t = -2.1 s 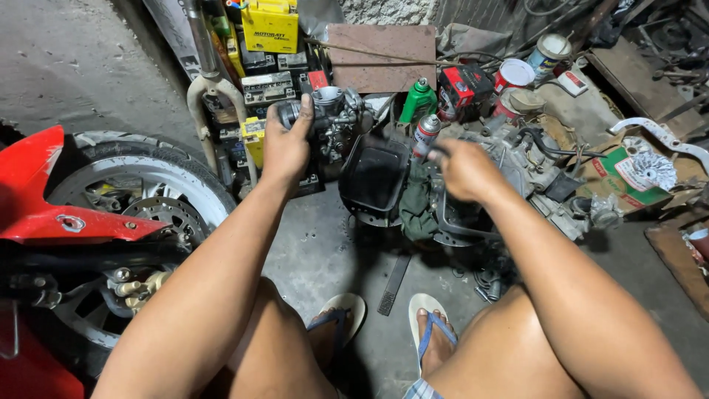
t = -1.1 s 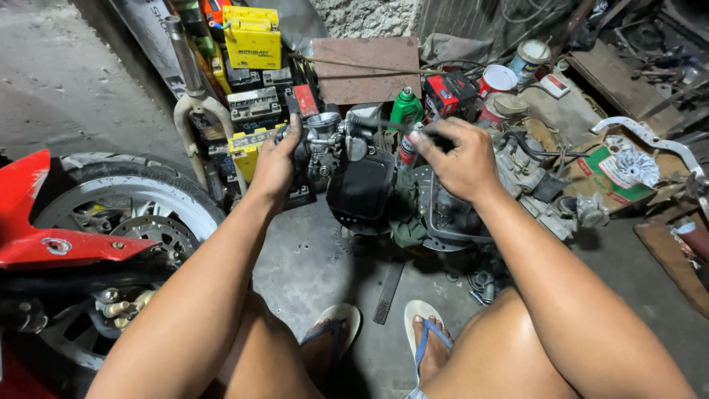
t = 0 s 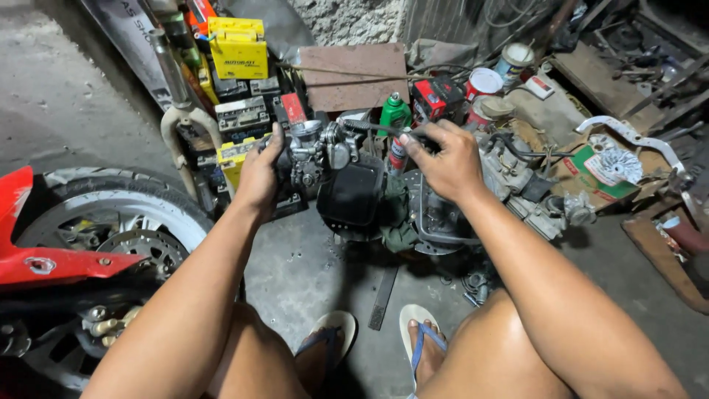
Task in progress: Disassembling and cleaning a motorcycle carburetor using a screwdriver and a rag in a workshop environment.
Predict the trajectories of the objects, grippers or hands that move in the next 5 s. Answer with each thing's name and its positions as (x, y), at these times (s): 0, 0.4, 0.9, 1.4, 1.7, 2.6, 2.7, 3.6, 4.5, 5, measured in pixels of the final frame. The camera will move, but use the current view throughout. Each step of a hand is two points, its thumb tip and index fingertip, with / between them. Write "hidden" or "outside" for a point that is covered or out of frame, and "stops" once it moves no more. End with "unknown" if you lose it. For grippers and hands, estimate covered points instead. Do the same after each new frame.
silver metal carburetor: (312, 150) (317, 154) (324, 157) (317, 150) (313, 146) (317, 138) (319, 138) (323, 135) (333, 147) (334, 147)
small dark cleaning brush: (392, 131) (389, 136) (395, 133) (399, 132) (399, 190) (388, 134) (390, 135) (390, 130) (388, 131) (392, 136)
left hand: (281, 115)/(291, 144) (284, 123)/(296, 147) (297, 131)/(299, 135) (293, 130)/(295, 132) (304, 133)/(294, 130) (325, 153)/(297, 115) (320, 147)/(292, 110) (313, 155)/(307, 116) (318, 168)/(322, 129) (317, 175)/(324, 125)
right hand: (409, 144)/(414, 139) (404, 146)/(409, 145) (410, 143)/(412, 141) (417, 146)/(422, 141) (413, 192)/(412, 180) (411, 152)/(410, 146) (415, 155)/(412, 148) (414, 151)/(415, 141) (409, 151)/(413, 142) (415, 155)/(420, 149)

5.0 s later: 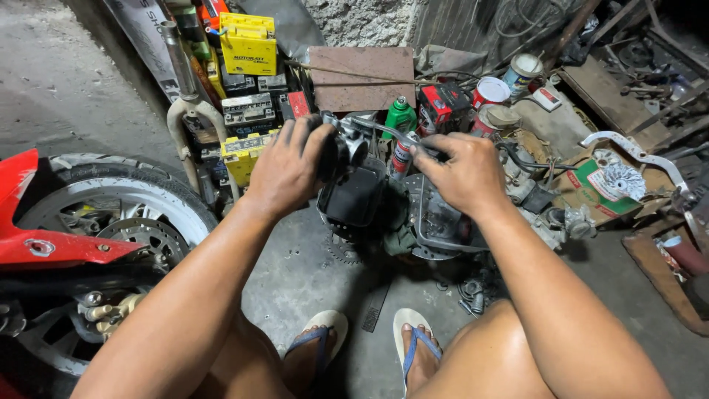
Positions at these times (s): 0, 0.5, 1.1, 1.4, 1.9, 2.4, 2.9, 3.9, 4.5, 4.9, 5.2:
silver metal carburetor: (338, 144) (320, 151) (317, 140) (318, 143) (313, 146) (314, 151) (321, 156) (317, 148) (321, 151) (321, 146) (316, 145)
small dark cleaning brush: (397, 135) (395, 189) (405, 151) (399, 140) (394, 139) (405, 148) (389, 205) (392, 144) stops
left hand: (320, 171)/(329, 121) (322, 150)/(294, 135) (285, 118)/(286, 145) (285, 117)/(281, 145) (280, 117)/(291, 145) (285, 119)/(295, 147) (286, 130)/(281, 152) (285, 118)/(290, 142) (288, 127)/(292, 148) (286, 118)/(295, 143) (280, 121)/(285, 144)
right hand: (418, 155)/(424, 150) (409, 199)/(411, 183) (433, 169)/(433, 151) (416, 155)/(411, 146) (411, 154)/(408, 146) (410, 154)/(408, 149) (403, 207)/(400, 197) (402, 154)/(404, 158) (403, 152)/(404, 157) (405, 153)/(406, 159) (401, 152)/(400, 158)

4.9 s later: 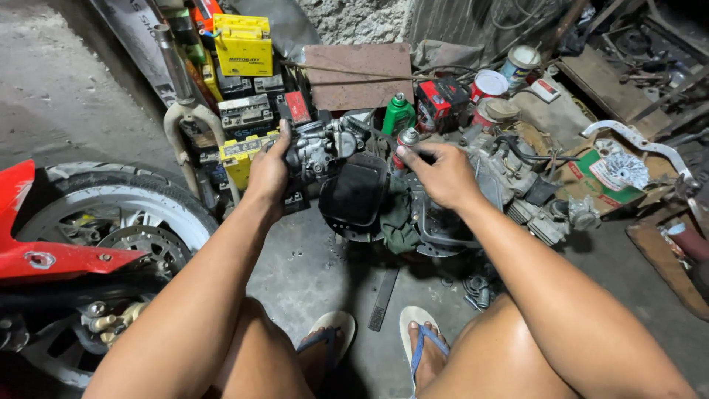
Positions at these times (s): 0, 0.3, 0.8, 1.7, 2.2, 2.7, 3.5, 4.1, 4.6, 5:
silver metal carburetor: (320, 146) (315, 145) (317, 143) (318, 146) (315, 149) (320, 142) (313, 141) (307, 133) stops
small dark cleaning brush: (393, 141) (391, 142) (386, 136) (386, 202) (390, 179) (397, 128) (379, 147) (378, 152) (378, 155) (391, 142)
left hand: (284, 119)/(294, 144) (278, 123)/(284, 146) (282, 114)/(287, 140) (286, 120)/(286, 142) (278, 124)/(268, 145) (283, 118)/(279, 139) (282, 118)/(291, 140) (265, 111)/(284, 135) (265, 112)/(281, 136) (269, 113)/(274, 140)
right hand: (404, 151)/(406, 157) (401, 150)/(400, 155) (398, 150)/(400, 153) (398, 209)/(405, 204) (407, 192)/(411, 184) (415, 150)/(413, 141) (397, 156)/(405, 175) (397, 161)/(403, 168) (396, 163)/(403, 166) (407, 150)/(411, 158)

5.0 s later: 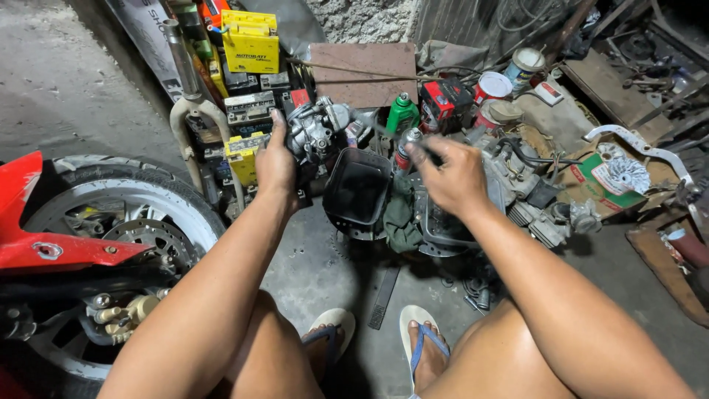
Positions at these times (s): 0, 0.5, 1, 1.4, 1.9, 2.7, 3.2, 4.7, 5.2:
silver metal carburetor: (315, 131) (314, 131) (318, 129) (318, 129) (318, 131) (329, 128) (337, 131) (345, 165) (357, 169)
small dark cleaning brush: (397, 139) (394, 132) (394, 142) (401, 132) (394, 135) (392, 126) (389, 122) (337, 148) (358, 136)
left hand: (275, 107)/(279, 134) (273, 110)/(285, 134) (276, 111)/(285, 136) (275, 113)/(282, 136) (277, 112)/(284, 136) (292, 109)/(296, 134) (300, 111)/(300, 134) (341, 136)/(325, 156) (356, 206)/(350, 138)
right hand: (413, 147)/(416, 156) (409, 144)/(411, 155) (405, 151)/(413, 163) (415, 144)/(425, 165) (404, 147)/(413, 162) (408, 140)/(410, 158) (405, 138)/(411, 160) (371, 170)/(363, 154) (395, 163)/(386, 152)

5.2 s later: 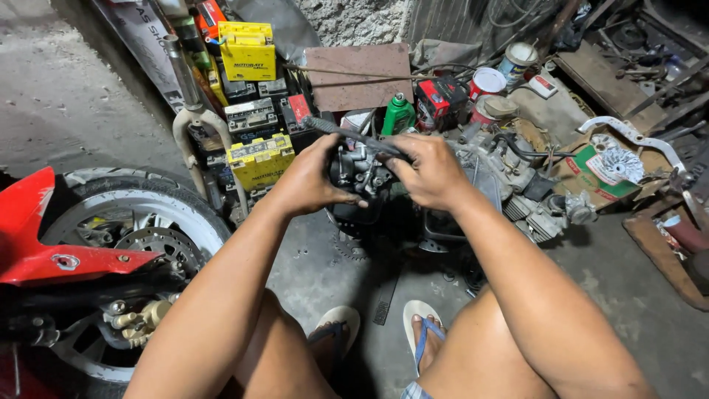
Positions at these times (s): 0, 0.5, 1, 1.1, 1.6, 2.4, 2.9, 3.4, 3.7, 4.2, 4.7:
silver metal carburetor: (357, 170) (361, 155) (329, 139) (328, 137) (324, 136) (321, 132) (328, 133) (322, 134) (316, 130) (334, 135) (329, 131)
small dark cleaning brush: (357, 137) (417, 86) (395, 183) (392, 199) (392, 178) (391, 138) (384, 133) (384, 129) (393, 128) (398, 126) (398, 124)
left hand: (358, 204)/(348, 140) (368, 175)/(340, 142) (326, 130)/(310, 146) (323, 130)/(309, 146) (313, 127)/(306, 145) (308, 124)/(302, 145) (316, 126)/(302, 140) (322, 140)/(294, 148) (335, 144)/(294, 135) (345, 163)/(308, 133) (347, 152)/(303, 129)
right hand: (394, 162)/(384, 152) (442, 114)/(426, 115) (409, 195)/(410, 183) (409, 202)/(412, 196) (410, 185)/(410, 170) (405, 145)/(405, 159) (402, 148)/(410, 164) (406, 147)/(414, 163) (414, 145)/(422, 160) stops

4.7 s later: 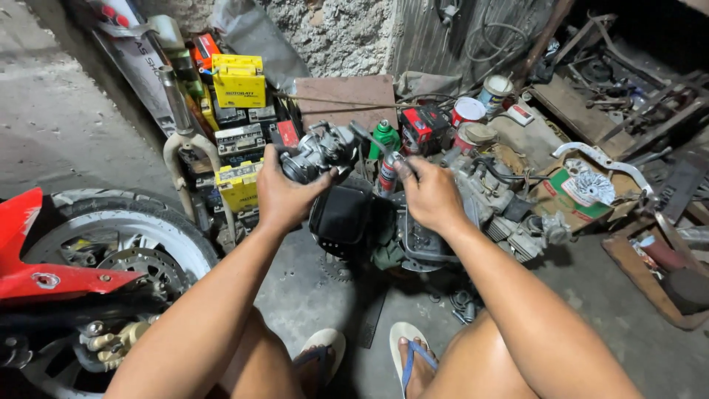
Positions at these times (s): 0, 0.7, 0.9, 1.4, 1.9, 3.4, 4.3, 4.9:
silver metal carburetor: (318, 153) (314, 149) (309, 151) (313, 150) (309, 143) (304, 144) (316, 148) (319, 151)
small dark cleaning brush: (382, 147) (383, 144) (375, 144) (374, 153) (373, 155) (371, 132) (386, 151) (383, 152)
left hand: (335, 173)/(294, 151) (301, 156)/(281, 170) (292, 154)/(280, 167) (289, 151)/(284, 165) (293, 138)/(299, 156) (287, 141)/(293, 153) (301, 147)/(291, 160) (299, 153)/(286, 166)
right hand: (399, 167)/(403, 182) (396, 164)/(405, 177) (392, 164)/(399, 176) (387, 166)/(399, 178) (390, 174)/(400, 186) (390, 152)/(391, 167) (403, 166)/(412, 177) (402, 171)/(409, 181)

